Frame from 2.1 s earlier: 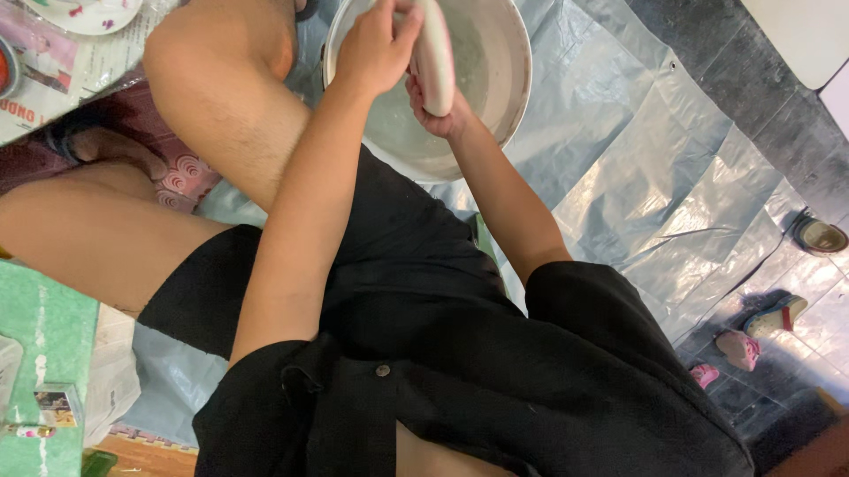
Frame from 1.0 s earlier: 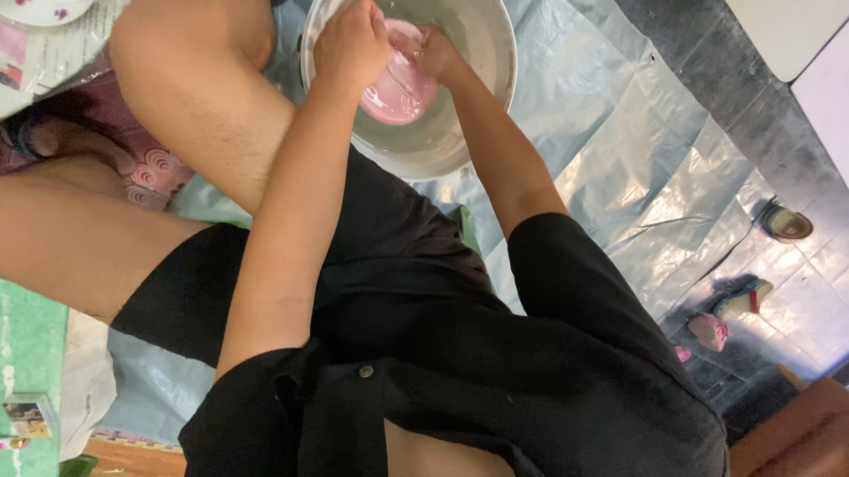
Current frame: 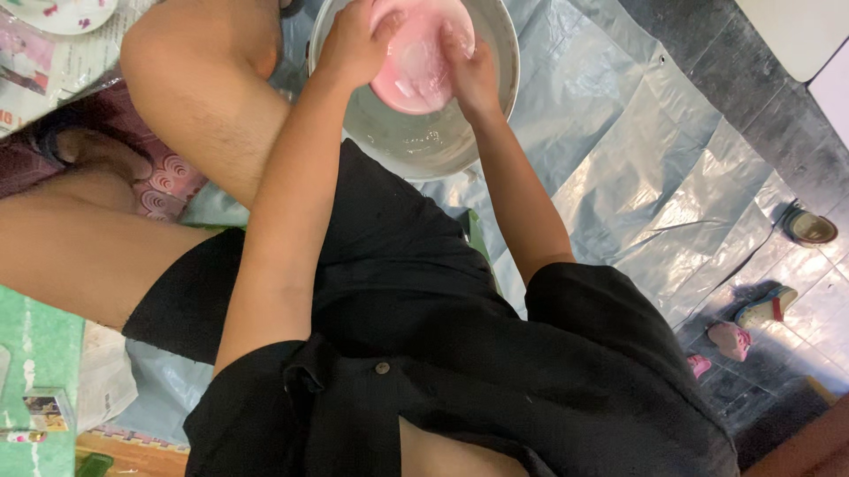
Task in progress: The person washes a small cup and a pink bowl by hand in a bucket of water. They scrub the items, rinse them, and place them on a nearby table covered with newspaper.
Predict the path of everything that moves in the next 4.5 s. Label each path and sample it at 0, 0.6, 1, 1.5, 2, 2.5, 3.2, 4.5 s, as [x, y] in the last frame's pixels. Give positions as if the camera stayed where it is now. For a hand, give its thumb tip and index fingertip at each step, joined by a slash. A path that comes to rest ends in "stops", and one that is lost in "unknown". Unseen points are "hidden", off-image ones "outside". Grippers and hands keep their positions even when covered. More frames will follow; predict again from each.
pink bowl: [419, 53] [418, 40] [405, 71] [408, 62] [418, 62] [418, 54] [414, 35] [417, 56]
left hand: [399, 17]/outside [381, 77]/[377, 34] [387, 56]/[381, 35] [383, 42]/[363, 4] [393, 65]/[387, 9] [402, 24]/outside [391, 25]/outside [397, 39]/[379, 8]
right hand: [446, 33]/[448, 35] [436, 48]/[437, 21] [405, 48]/[411, 38] [420, 32]/[422, 43] [434, 56]/[434, 36] [440, 34]/[442, 24] [418, 28]/[422, 9] [434, 50]/[434, 34]

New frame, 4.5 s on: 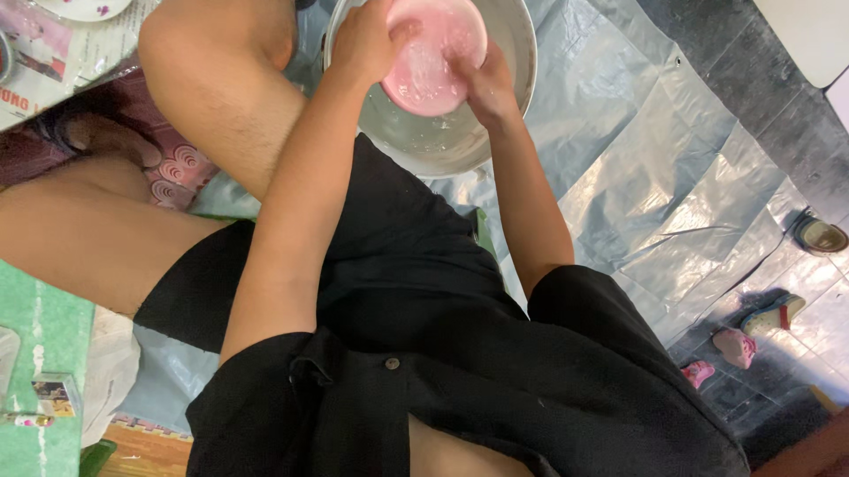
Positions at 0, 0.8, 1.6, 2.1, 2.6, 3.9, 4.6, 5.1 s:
pink bowl: [432, 53] [447, 47] [430, 32] [421, 65] [420, 64] [439, 49] stops
left hand: [414, 35]/[397, 3] [418, 52]/outside [404, 42]/[404, 8] [405, 30]/[400, 24] [402, 39]/[378, 4] [429, 14]/outside [423, 54]/[422, 22] [417, 83]/[435, 41]
right hand: [451, 48]/[451, 31] [461, 48]/[475, 16] [436, 19]/outside [435, 37]/[437, 29] [432, 25]/[427, 28] [468, 38]/[457, 26] [478, 23]/[435, 34] [461, 50]/[471, 22]

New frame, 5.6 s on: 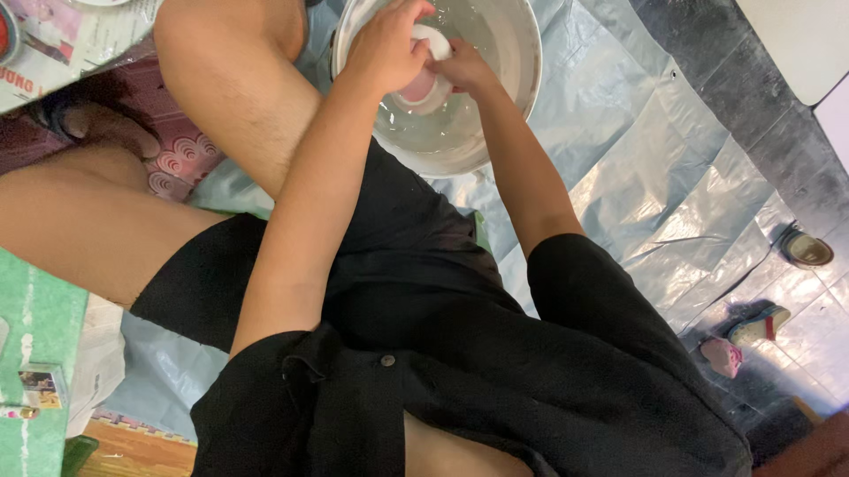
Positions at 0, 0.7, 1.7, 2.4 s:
pink bowl: [422, 70] [437, 41] [445, 80] [453, 47]
left hand: [421, 45]/[425, 12] [403, 9]/[397, 11] [414, 72]/[416, 41] unknown
right hand: [426, 62]/[434, 50] [444, 65]/[454, 38] [457, 65]/[464, 55] [470, 56]/[478, 36]

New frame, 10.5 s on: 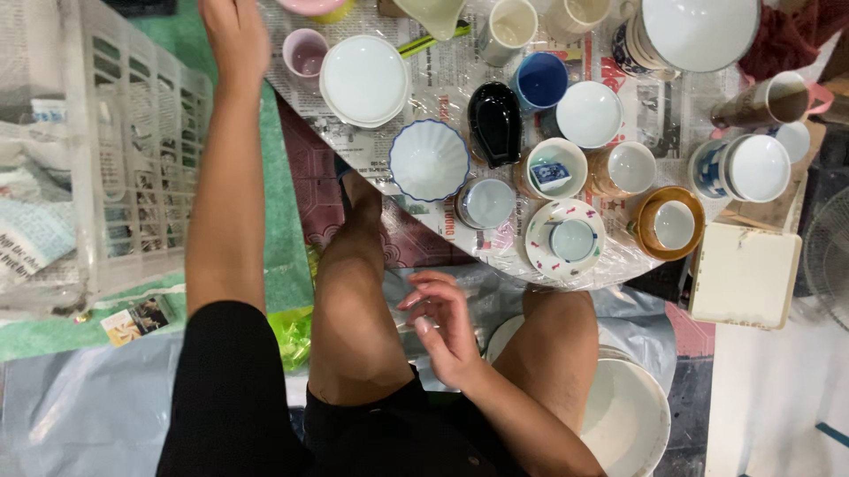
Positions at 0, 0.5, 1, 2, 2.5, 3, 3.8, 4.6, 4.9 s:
small pale pink cup: [305, 54] [284, 62] [247, 174] outside [595, 418] [572, 384] outside outside [635, 459]
right hand: [417, 323]/[422, 290] [415, 321]/[421, 293] [425, 344]/[435, 318] outside [575, 400]/[570, 400] [541, 377]/[567, 366] [628, 461]/[664, 468] [623, 466]/[621, 445] [621, 446]/[609, 421]

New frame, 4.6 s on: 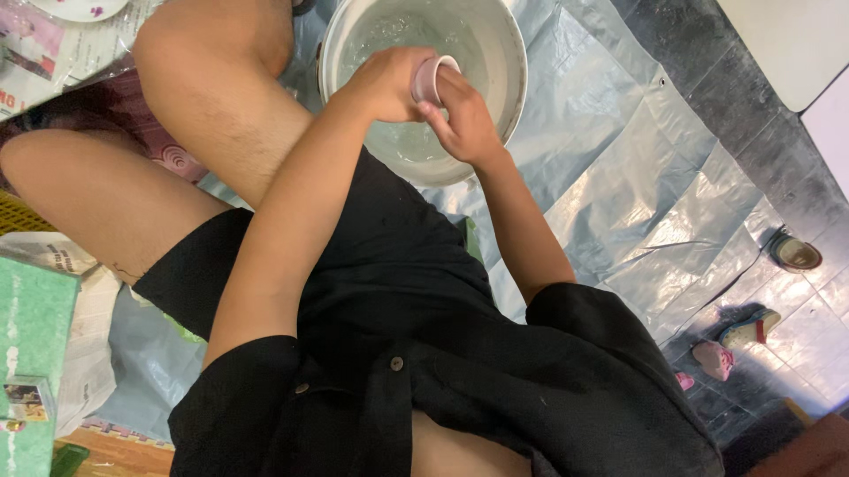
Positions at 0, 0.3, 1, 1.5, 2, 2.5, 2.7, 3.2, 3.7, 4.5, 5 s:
small pale pink cup: [434, 81] [435, 83] [369, 117] [408, 109] [457, 79] [436, 88] [425, 64] [423, 106] [414, 89] [422, 84] [429, 80]
left hand: [423, 119]/[428, 79] [413, 111]/[421, 69] [380, 139]/[371, 123] [397, 115]/[403, 101] [451, 107]/[455, 58] [426, 108]/[430, 63] [434, 100]/[420, 45] [422, 73]/[401, 28] [403, 48]/[396, 22] [456, 67]/[431, 68] [447, 88]/[426, 97]
right hand: [423, 104]/[423, 87] [446, 86]/[428, 78] [441, 129]/[444, 109] [443, 127]/[447, 114] [451, 123]/[459, 97] [446, 71]/[417, 75] [428, 96]/[430, 63] [416, 96]/[416, 88] [407, 109]/[418, 66] [396, 90]/[413, 57] [411, 112]/[425, 55]

